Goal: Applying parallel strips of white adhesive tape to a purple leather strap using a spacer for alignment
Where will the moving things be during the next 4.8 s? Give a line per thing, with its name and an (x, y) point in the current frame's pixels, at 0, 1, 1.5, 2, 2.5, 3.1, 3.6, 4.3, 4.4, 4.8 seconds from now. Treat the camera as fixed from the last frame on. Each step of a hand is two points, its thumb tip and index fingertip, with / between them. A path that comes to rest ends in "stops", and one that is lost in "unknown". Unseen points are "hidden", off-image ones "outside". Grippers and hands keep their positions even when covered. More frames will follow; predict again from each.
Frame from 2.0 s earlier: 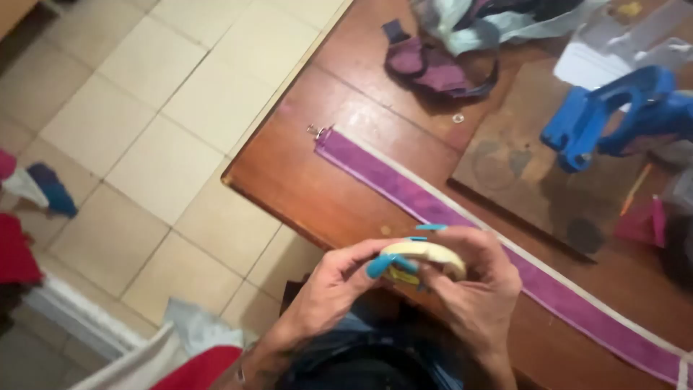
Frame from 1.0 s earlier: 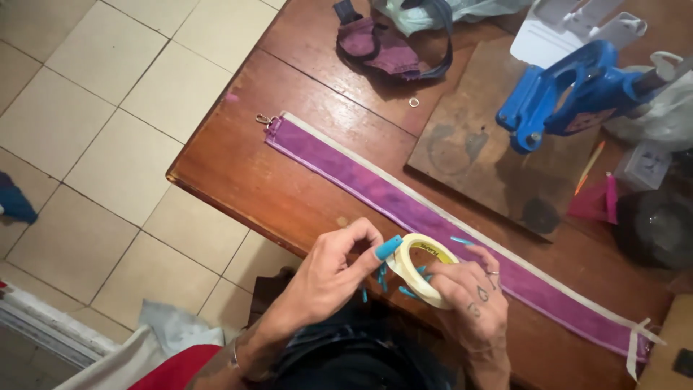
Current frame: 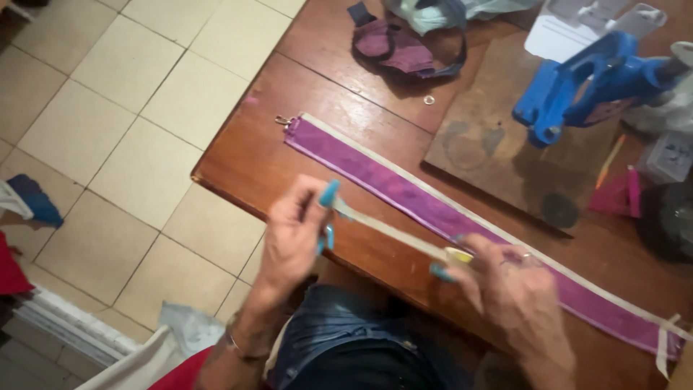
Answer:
left hand: (332, 197)/(336, 208) (287, 126)/(271, 144) (288, 127)/(278, 132) (284, 126)/(275, 136) (285, 126)/(276, 128) stops
right hand: (446, 271)/(464, 238) (393, 180)/(404, 201) (394, 183)/(397, 202) (387, 182)/(391, 198) (381, 178)/(393, 198) (377, 179)/(390, 197) (384, 183)/(392, 197) stops

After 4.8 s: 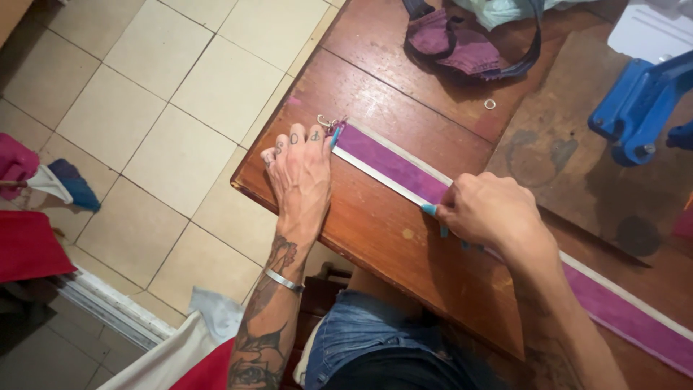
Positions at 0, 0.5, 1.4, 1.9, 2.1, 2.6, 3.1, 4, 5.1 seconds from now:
roll of white adhesive tape: hidden (474, 236) (480, 236) (488, 248) (554, 301) hidden hidden hidden hidden
left hand: (328, 139)/(318, 141) (327, 141)/(317, 146) (369, 193)/(353, 150) (424, 245)/(433, 201) (421, 243)/(429, 200) (422, 245)/(434, 202) (431, 252)/(445, 210) stops
right hand: (439, 211)/(446, 219) (438, 207)/(444, 223) (441, 211)/(446, 227) (458, 215)/(460, 234) (540, 275)/(519, 285) (567, 294)/(566, 289) (549, 294)/(569, 293) (565, 296)/(575, 295) (544, 287)/(573, 312)

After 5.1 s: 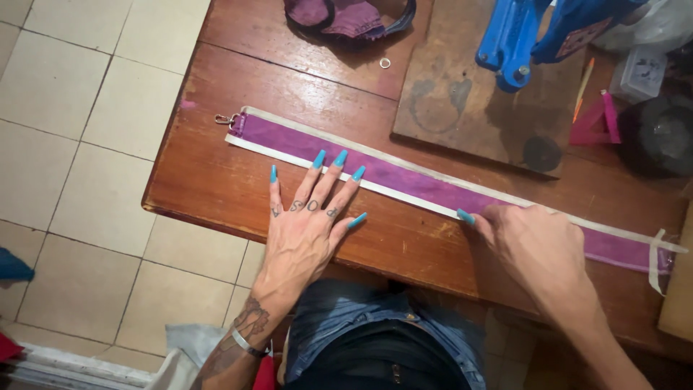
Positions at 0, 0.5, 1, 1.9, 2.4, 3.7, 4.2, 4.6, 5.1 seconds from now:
purple leather strap with metal clasps: (430, 190) (430, 190) (430, 190) (430, 190) (430, 190) (430, 190) (432, 190) (409, 192) (404, 189)
left hand: (360, 219)/(361, 173) (386, 227)/(388, 184) (382, 224)/(396, 187) (417, 238)/(414, 188) (419, 240)/(428, 194) (450, 251)/(460, 204) (447, 246)/(455, 203) (421, 245)/(429, 202) (413, 247)/(421, 205)
right hand: (470, 219)/(500, 235) (473, 222)/(505, 236) (471, 221)/(497, 235) (477, 222)/(499, 229) (479, 218)/(506, 234) (471, 219)/(491, 231) (552, 239)/(550, 234) (539, 240)/(531, 238) (516, 233)/(524, 232)

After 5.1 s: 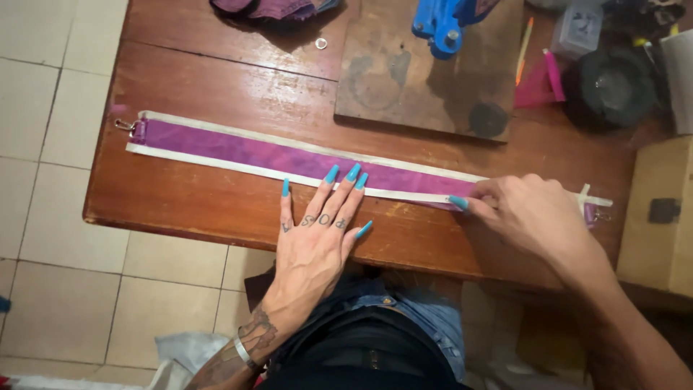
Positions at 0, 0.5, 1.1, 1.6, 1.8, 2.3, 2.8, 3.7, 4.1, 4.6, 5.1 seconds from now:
purple leather strap with metal clasps: (349, 173) (349, 173) (349, 173) (349, 173) (349, 173) (349, 173) (351, 171) (311, 176) stops
left hand: (361, 227)/(362, 184) (363, 227)/(362, 183) (390, 232)/(392, 188) (397, 234)/(401, 190) (397, 235)/(401, 190) (400, 234)/(398, 191) (397, 234)/(399, 190) (384, 248)/(392, 206) (390, 252)/(397, 206) (391, 250)/(395, 205) (384, 249)/(394, 205)
right hand: (460, 202)/(471, 200) (460, 202)/(473, 209) (463, 204)/(474, 218) (463, 199)/(473, 221) (463, 200)/(472, 219) (458, 204)/(468, 214) (458, 207)/(474, 209) (539, 229)/(521, 228) (500, 227)/(515, 217) (498, 230)/(506, 228) (496, 229)/(498, 219)

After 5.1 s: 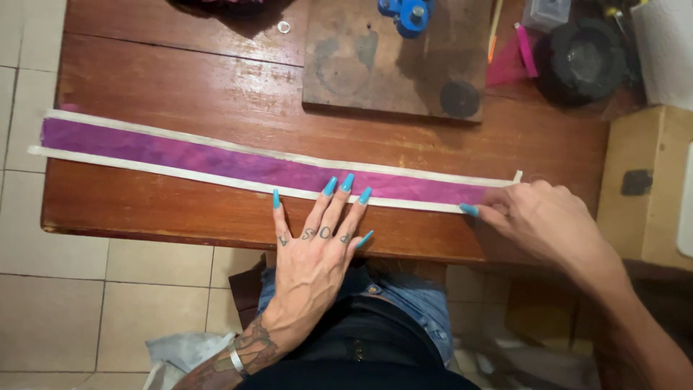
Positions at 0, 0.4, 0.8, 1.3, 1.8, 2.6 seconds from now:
left hand: (360, 238)/(367, 192) (362, 236)/(365, 191) (391, 236)/(390, 188) (393, 232)/(398, 187) (398, 244)/(402, 190) (398, 243)/(403, 190)

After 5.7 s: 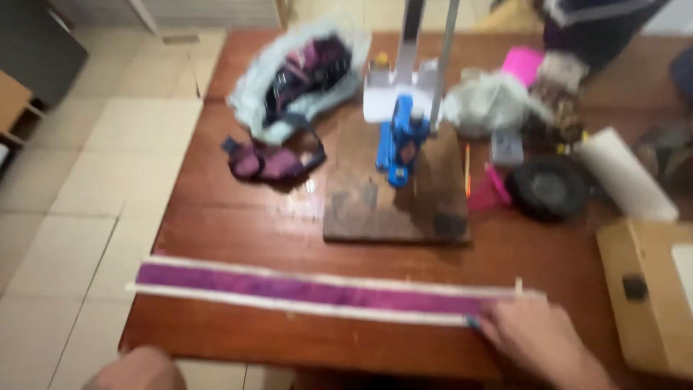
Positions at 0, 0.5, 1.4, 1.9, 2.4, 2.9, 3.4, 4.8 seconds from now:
purple leather strap with metal clasps: (325, 295) (325, 295) (312, 309) (286, 308) stops
right hand: (476, 323)/(491, 327) (479, 332)/(496, 336) (536, 336)/(538, 330) (493, 335)/(497, 329) (487, 335)/(489, 325) (481, 330)/(485, 327) (479, 329)/(496, 335) (478, 331)/(498, 338)

